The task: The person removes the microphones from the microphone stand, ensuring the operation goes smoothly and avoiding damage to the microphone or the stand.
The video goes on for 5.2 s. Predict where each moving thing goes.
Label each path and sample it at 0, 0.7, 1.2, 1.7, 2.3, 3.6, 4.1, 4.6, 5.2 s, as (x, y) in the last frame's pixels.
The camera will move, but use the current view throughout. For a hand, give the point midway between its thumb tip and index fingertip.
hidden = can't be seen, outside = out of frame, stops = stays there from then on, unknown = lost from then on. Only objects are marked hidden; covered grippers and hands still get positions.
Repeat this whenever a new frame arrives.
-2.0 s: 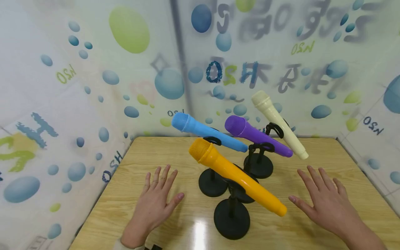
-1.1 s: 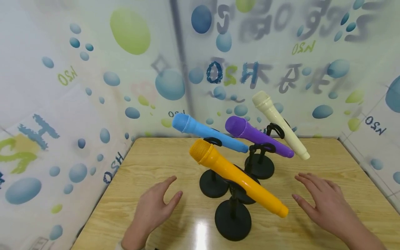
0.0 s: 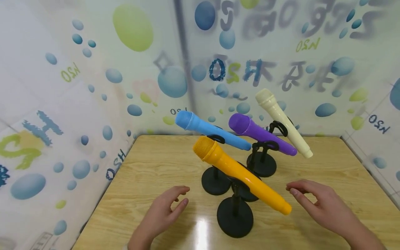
left hand: (185, 195) (202, 199) (216, 207) (226, 209) (233, 209) (236, 210) stops
right hand: (286, 190) (282, 185) (271, 180) (256, 174) (243, 171) (230, 169) (228, 169) (225, 171) (220, 171)

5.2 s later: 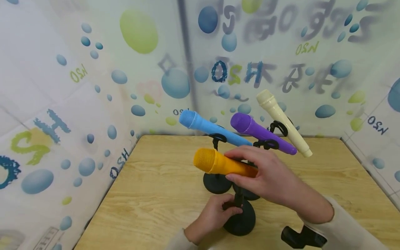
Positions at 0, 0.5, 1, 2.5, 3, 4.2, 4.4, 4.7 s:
right hand: (222, 168) (221, 167) (221, 166) (218, 166) (218, 165) (213, 164) stops

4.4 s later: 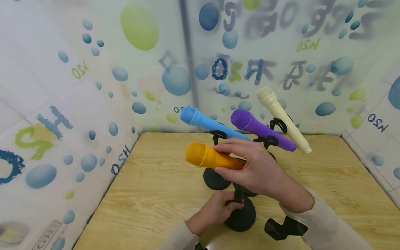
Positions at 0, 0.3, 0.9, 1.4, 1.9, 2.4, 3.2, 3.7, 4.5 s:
orange toy microphone: (232, 162) (231, 162) (228, 162) (225, 161) (221, 159) (217, 158) (213, 156) (211, 156) (206, 154)
right hand: (212, 160) (211, 160) (209, 159) (206, 158) (202, 157) (198, 155) (194, 155) (191, 154) (187, 151)

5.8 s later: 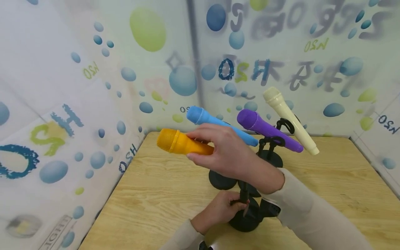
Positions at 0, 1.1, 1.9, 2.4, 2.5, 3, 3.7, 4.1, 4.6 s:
orange toy microphone: (203, 149) (193, 143) (226, 146) (246, 147) (250, 148) (261, 152) (285, 161) (300, 171) (313, 186)
right hand: (183, 146) (174, 143) (207, 145) (225, 146) (228, 146) (241, 149) (265, 150) (280, 156) (293, 168)

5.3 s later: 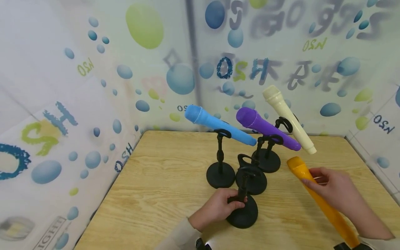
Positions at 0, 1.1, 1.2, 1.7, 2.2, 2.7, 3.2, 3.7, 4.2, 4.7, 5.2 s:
orange toy microphone: (319, 198) (311, 200) (310, 199) stops
right hand: (303, 175) (304, 179) (303, 179) (300, 179) (300, 179) (304, 177) (278, 180) (252, 184) (237, 188) stops

